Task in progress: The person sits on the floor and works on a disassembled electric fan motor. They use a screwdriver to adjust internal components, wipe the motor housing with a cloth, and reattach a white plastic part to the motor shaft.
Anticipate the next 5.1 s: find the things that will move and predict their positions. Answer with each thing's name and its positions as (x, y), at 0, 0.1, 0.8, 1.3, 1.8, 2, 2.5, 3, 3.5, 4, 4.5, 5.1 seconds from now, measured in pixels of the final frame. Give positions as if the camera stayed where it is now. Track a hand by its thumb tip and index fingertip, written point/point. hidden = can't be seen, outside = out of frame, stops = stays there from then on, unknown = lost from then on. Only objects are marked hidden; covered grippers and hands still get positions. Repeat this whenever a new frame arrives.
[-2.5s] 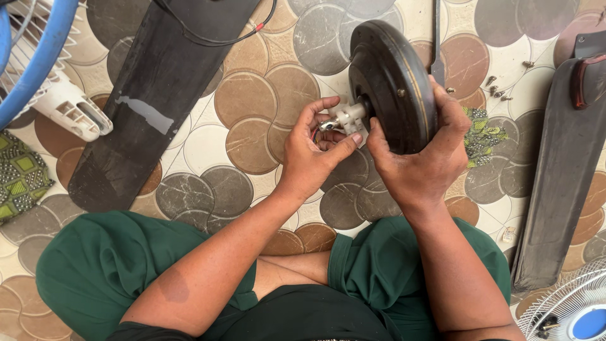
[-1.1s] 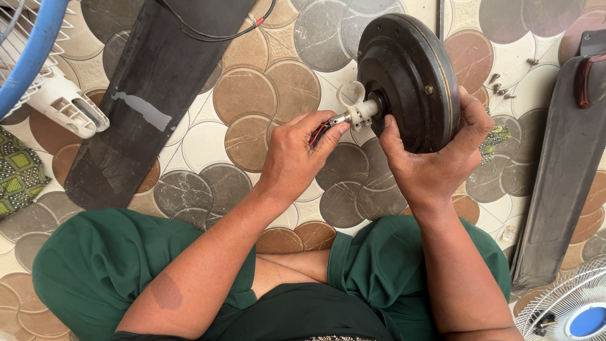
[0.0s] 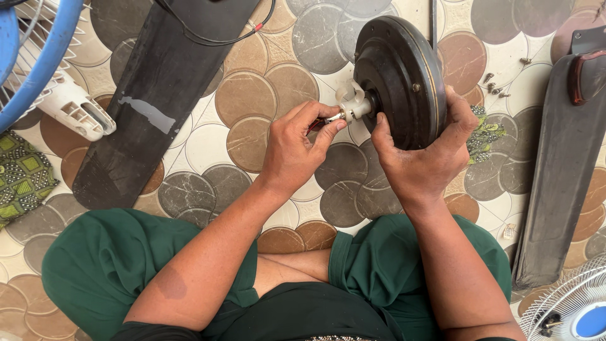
round black fan motor with white shaft fitting: (399, 82) (399, 82) (391, 84) (395, 83) (396, 83) (393, 84) (388, 92) (375, 79) (360, 109) (343, 103) (366, 118) (384, 114)
small green patterned cloth: (484, 135) (484, 135) (484, 135) (484, 135) (484, 135) (484, 135) (484, 135) (484, 135) (484, 135) (469, 126) (598, 120) (481, 99)
left hand: (342, 123)/(336, 114) (344, 124)/(335, 114) (358, 131)/(340, 94) (362, 134)/(342, 93) (359, 131)/(345, 89) (354, 121)/(343, 80) (347, 123)/(321, 80) (331, 115)/(378, 71) (361, 132)/(339, 61) (341, 121)/(311, 60) (358, 140)/(362, 97) (372, 135)/(389, 89)
right hand: (380, 115)/(447, 97) (380, 115)/(447, 97) (373, 116)/(438, 89) (376, 116)/(442, 93) (377, 117)/(445, 94) (370, 117)/(440, 92) (378, 125)/(427, 76) (387, 111)/(431, 63) (363, 107)/(395, 61) (452, 125)/(475, 105) (585, 135)/outside (480, 134)/(501, 126)

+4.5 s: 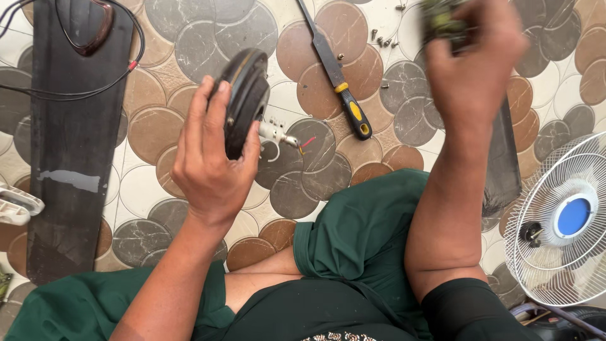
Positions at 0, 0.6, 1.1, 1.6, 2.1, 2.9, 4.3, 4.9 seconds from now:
round black fan motor with white shaft fitting: (242, 102) (251, 91) (250, 83) (247, 85) (249, 83) (247, 73) stops
small green patterned cloth: (445, 21) (375, 49) (381, 44) (381, 44) (373, 45) (335, 35) stops
left hand: (252, 126)/(221, 85) (258, 115)/(232, 67) (259, 110)/(229, 62) (256, 107)/(213, 57) (261, 109)/(231, 62) (265, 99)/(233, 51) (262, 96)/(227, 49) (262, 96)/(225, 49)
right hand: (445, 38)/(459, 22) (390, 79)/(404, 64) (389, 88)/(404, 74) (401, 73)/(429, 48) (383, 76)/(396, 70) (387, 8)/(394, 2) (281, 129)/(287, 94) (286, 121)/(292, 95)

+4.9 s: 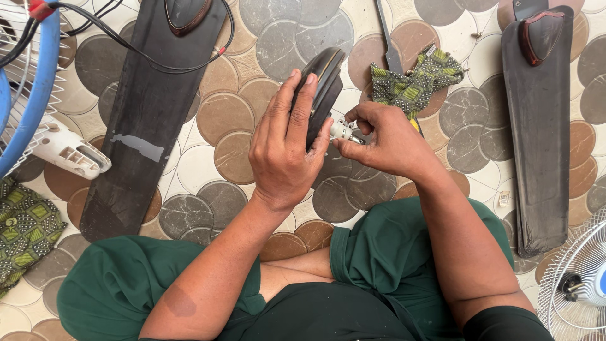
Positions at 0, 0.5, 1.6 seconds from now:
right hand: (341, 147)/(351, 123) (340, 145)/(350, 126) (354, 122)/(353, 116)

